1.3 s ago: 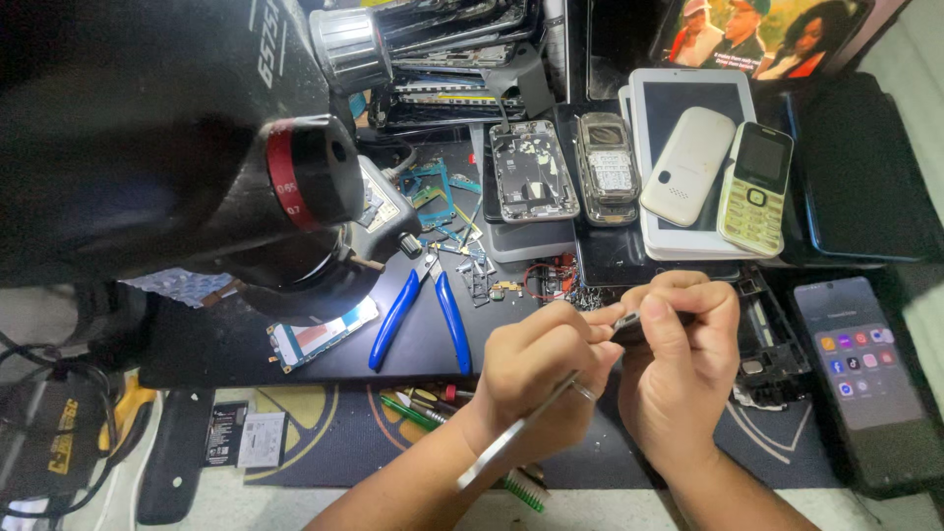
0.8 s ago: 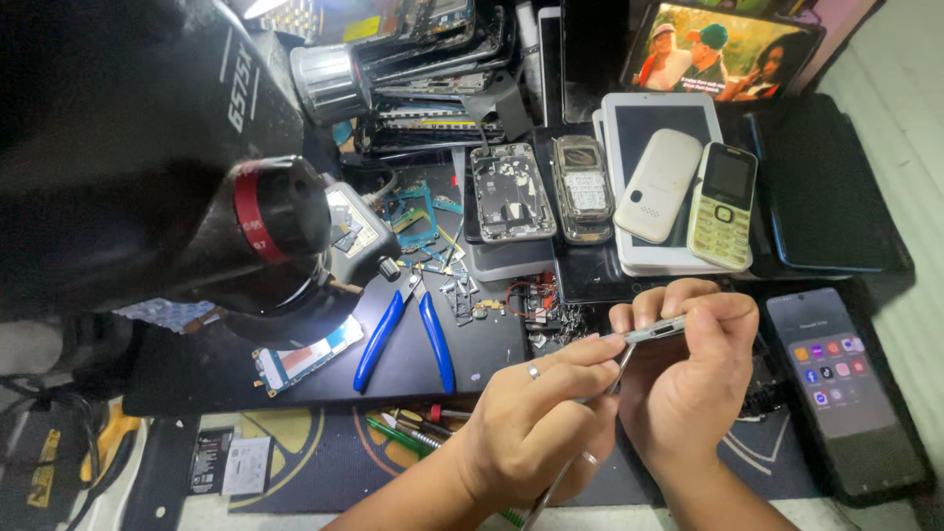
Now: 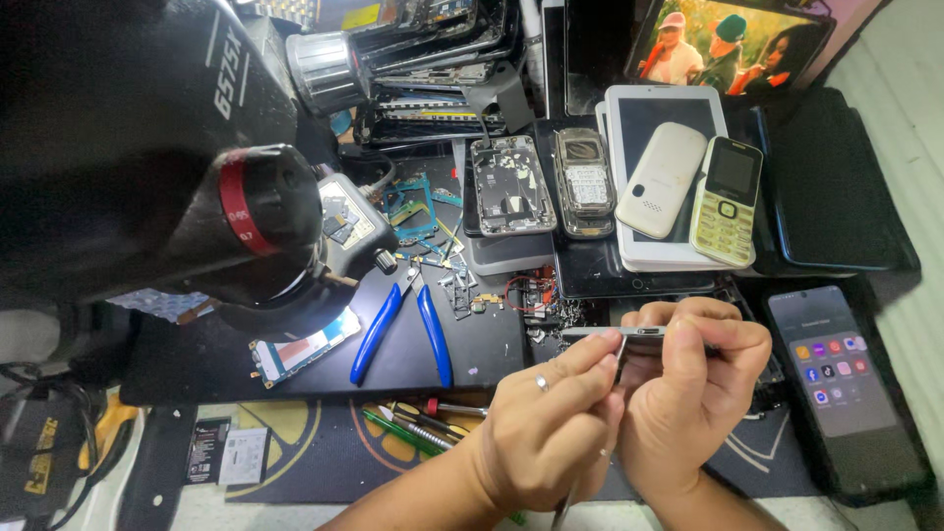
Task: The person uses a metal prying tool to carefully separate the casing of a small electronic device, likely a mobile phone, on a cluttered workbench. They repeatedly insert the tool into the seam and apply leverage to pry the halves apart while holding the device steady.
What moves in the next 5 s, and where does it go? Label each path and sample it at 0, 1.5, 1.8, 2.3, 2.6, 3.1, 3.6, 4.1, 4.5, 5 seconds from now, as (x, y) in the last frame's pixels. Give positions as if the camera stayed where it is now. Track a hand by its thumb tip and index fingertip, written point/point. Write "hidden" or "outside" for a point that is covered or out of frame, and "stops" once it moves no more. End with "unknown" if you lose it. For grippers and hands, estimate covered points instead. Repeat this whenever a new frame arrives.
small grey mobile phone: (627, 335) (632, 348) (628, 354) (627, 340) (636, 416) (625, 445) (632, 454) (631, 452) (628, 454) (640, 457)
flat metal prying tool: (590, 435) (566, 467) (519, 449) (564, 452) (579, 524) (635, 474) (630, 497) (614, 496) outside outside
left hand: (612, 395)/(589, 416) (608, 377)/(592, 397) (597, 368)/(573, 387) (603, 384)/(594, 377) (599, 487)/(603, 471) (622, 528)/(629, 500) outside (621, 526)/outside (602, 502)/(588, 514) (606, 500)/(587, 517)
right hand: (680, 328)/(698, 339) (642, 333)/(663, 339) (638, 327)/(658, 329) (636, 310)/(654, 308) (664, 405)/(666, 391) (686, 418)/(683, 418) (695, 421)/(677, 436) (695, 411)/(671, 430) (684, 402)/(660, 411) (676, 400)/(656, 416)

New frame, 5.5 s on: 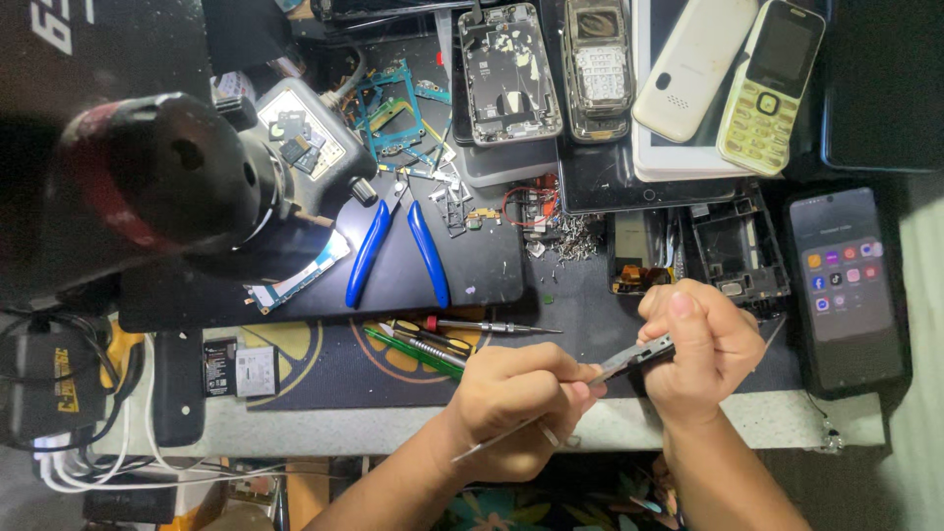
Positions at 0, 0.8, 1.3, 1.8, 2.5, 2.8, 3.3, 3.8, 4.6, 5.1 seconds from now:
small grey mobile phone: (637, 355) (651, 330) (625, 303) (622, 303) (632, 265) (661, 254) (653, 259) (660, 264) (648, 265) (649, 269)
flat metal prying tool: (534, 419) (472, 344) (483, 270) (478, 260) (473, 218) stops
silver precision screwdriver with red cap: (491, 326) (491, 326) (491, 326) (491, 326) (491, 326) (485, 322) (490, 324) (545, 301) (603, 264) (620, 268)
left hand: (587, 384)/(560, 402) (488, 298)/(487, 294) (465, 247)/(473, 223) (461, 245)/(470, 202) (593, 354)/(572, 317) (454, 343)/(460, 337) (459, 346)/(452, 345) (491, 324)/(510, 296) (547, 298)/(573, 249) (553, 306)/(600, 268)
right hand: (683, 299)/(656, 316) (722, 269)/(700, 288) (680, 225)/(646, 235) (672, 226)/(645, 237) (724, 224)/(647, 198) (757, 197)/(674, 192) (739, 196)/(659, 196) (735, 184)/(652, 177) (710, 188)/(629, 188) (713, 191)/(628, 192)

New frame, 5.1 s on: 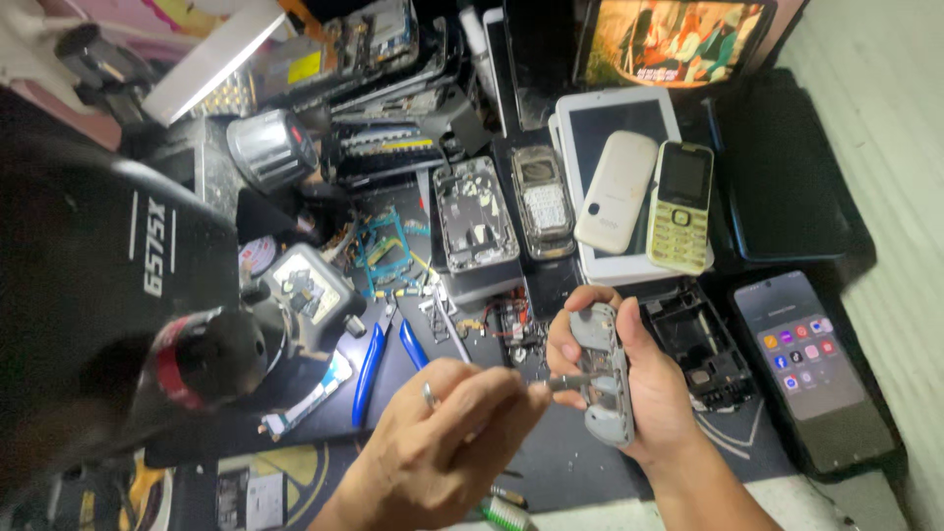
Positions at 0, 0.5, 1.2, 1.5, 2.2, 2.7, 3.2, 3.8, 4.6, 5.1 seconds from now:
small grey mobile phone: (603, 373) (598, 371) (603, 374) (604, 368) (592, 374) (577, 388) (581, 378) (598, 381) (592, 427) (577, 428)
silver precision screwdriver with red cap: (558, 383) (543, 386) (549, 385) (552, 386) (536, 380) (523, 385) (516, 385) (500, 461) (489, 465) (489, 465)
left hand: (515, 419)/(542, 385) (512, 399)/(514, 383) (524, 409)/(524, 380) (531, 407)/(530, 385) (534, 397)/(522, 374) (520, 382)/(512, 365) (509, 400)/(497, 381) (481, 459)/(476, 460) (454, 399)/(460, 389) (482, 399)/(479, 395)
right hand: (641, 302)/(575, 308) (636, 308)/(574, 309) (637, 299)/(578, 311) (638, 304)/(586, 308) (611, 311)/(572, 319) (599, 320)/(563, 329) (612, 317)/(566, 321) (635, 338)/(604, 329) (593, 448)/(634, 424) (584, 447)/(588, 419)

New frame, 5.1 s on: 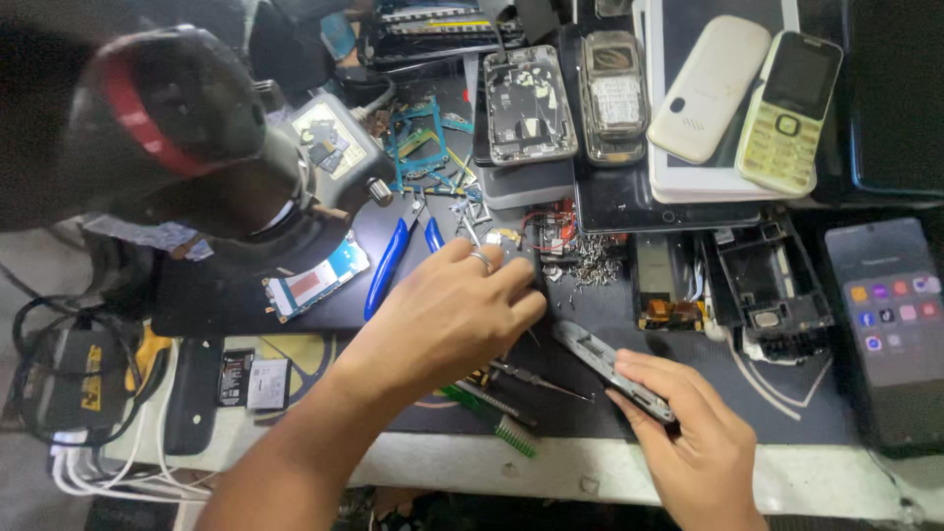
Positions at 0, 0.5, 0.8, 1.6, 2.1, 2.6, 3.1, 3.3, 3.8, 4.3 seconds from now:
flat metal prying tool: (475, 240) (480, 307) (549, 405) (563, 439) (581, 435) (538, 387) (538, 419) (544, 427) (564, 439) (639, 426)
left hand: (513, 321)/(510, 316) (522, 312)/(517, 292) (553, 405)/(559, 402) (608, 446)/(565, 454) (634, 416)/(607, 426) (585, 395)/(557, 383) (576, 429)/(552, 423) (582, 436)/(557, 425) (614, 443)/(588, 438) (639, 482)/(599, 503)

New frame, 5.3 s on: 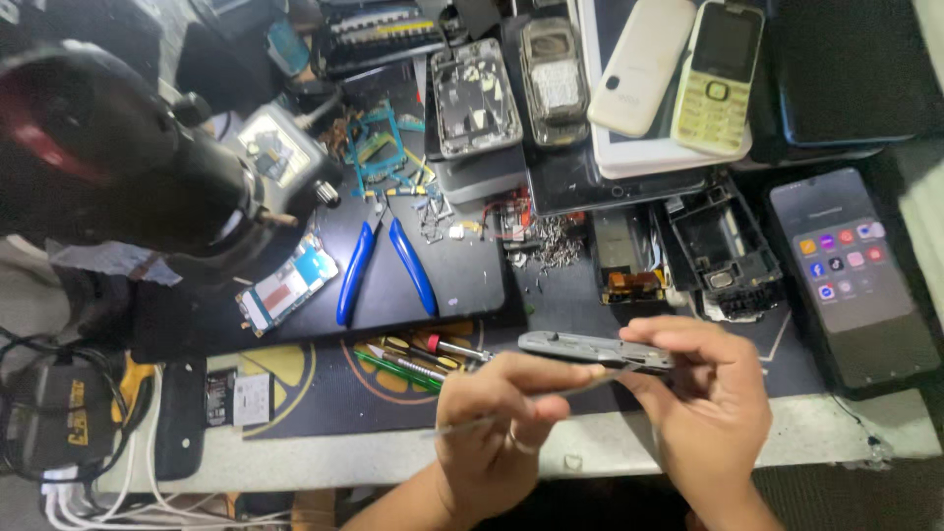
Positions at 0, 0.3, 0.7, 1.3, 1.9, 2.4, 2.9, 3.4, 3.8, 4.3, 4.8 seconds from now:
small grey mobile phone: (596, 353) (621, 355) (613, 359) (612, 360) (615, 358) (616, 353) (617, 356) (619, 365) (637, 341) (617, 353) (587, 351)
flat metal prying tool: (528, 404) (486, 382) (595, 418) (618, 422) (645, 420) (639, 421) (537, 431) (623, 443) (533, 390) (529, 441) (593, 403)
left hand: (555, 410)/(533, 402) (507, 382)/(485, 370) (591, 438)/(556, 453) (629, 459)/(588, 472) (649, 478)/(637, 439) (645, 468)/(640, 463) (608, 411)/(573, 412) (657, 450)/(623, 473) (601, 375)/(579, 375) (590, 409)/(580, 405) (597, 431)/(566, 459)
right hand: (621, 367)/(665, 332) (612, 369)/(622, 334) (682, 330)/(655, 312) (671, 330)/(646, 322) (686, 321)/(658, 320) (701, 324)/(667, 306) (693, 329)/(650, 312) (709, 324)/(666, 310) (675, 329)/(657, 300) (667, 330)/(651, 311) (632, 332)/(618, 331)

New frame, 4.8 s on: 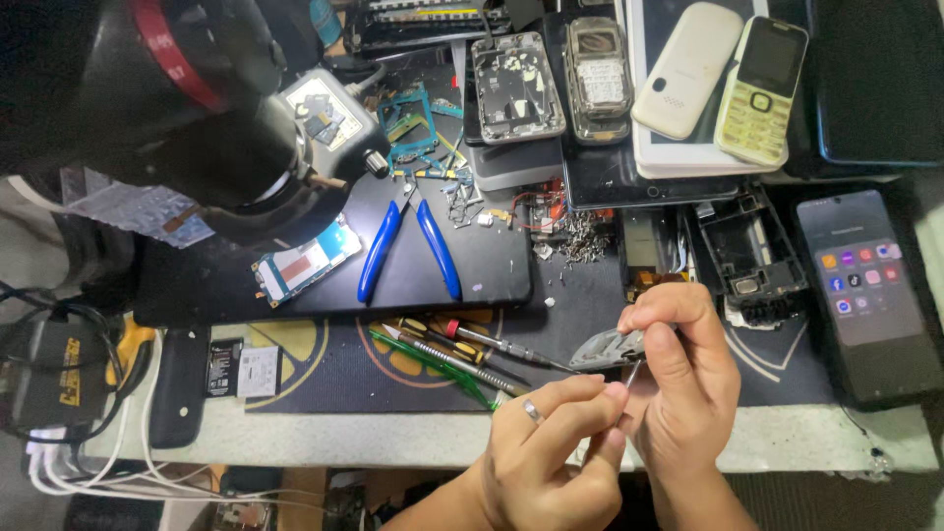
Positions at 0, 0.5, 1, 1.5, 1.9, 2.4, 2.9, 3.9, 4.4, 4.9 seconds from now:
small grey mobile phone: (609, 350) (616, 344) (646, 370) (669, 381) (672, 376) (653, 382) (648, 381) (638, 390) stops
flat metal prying tool: (619, 398) (508, 407) (512, 403) (535, 387) (529, 424) (633, 422) (630, 407) (508, 398) (507, 381) (505, 367)
left hand: (622, 425)/(593, 452) (563, 392)/(538, 387) (566, 406)/(536, 403) (589, 396)/(548, 392) (590, 408)/(572, 415) (621, 485)/(582, 492) (617, 481)/(607, 443) (591, 411)/(549, 410) (583, 400)/(546, 402) (583, 394)/(549, 395)
right hand: (656, 332)/(640, 331) (572, 375)/(641, 301) (585, 372)/(656, 344) (605, 365)/(673, 354) (611, 353)/(687, 343) (599, 353)/(667, 355) (597, 351)/(667, 355) (578, 395)/(655, 358) (572, 387)/(655, 357) (575, 377)/(658, 358)

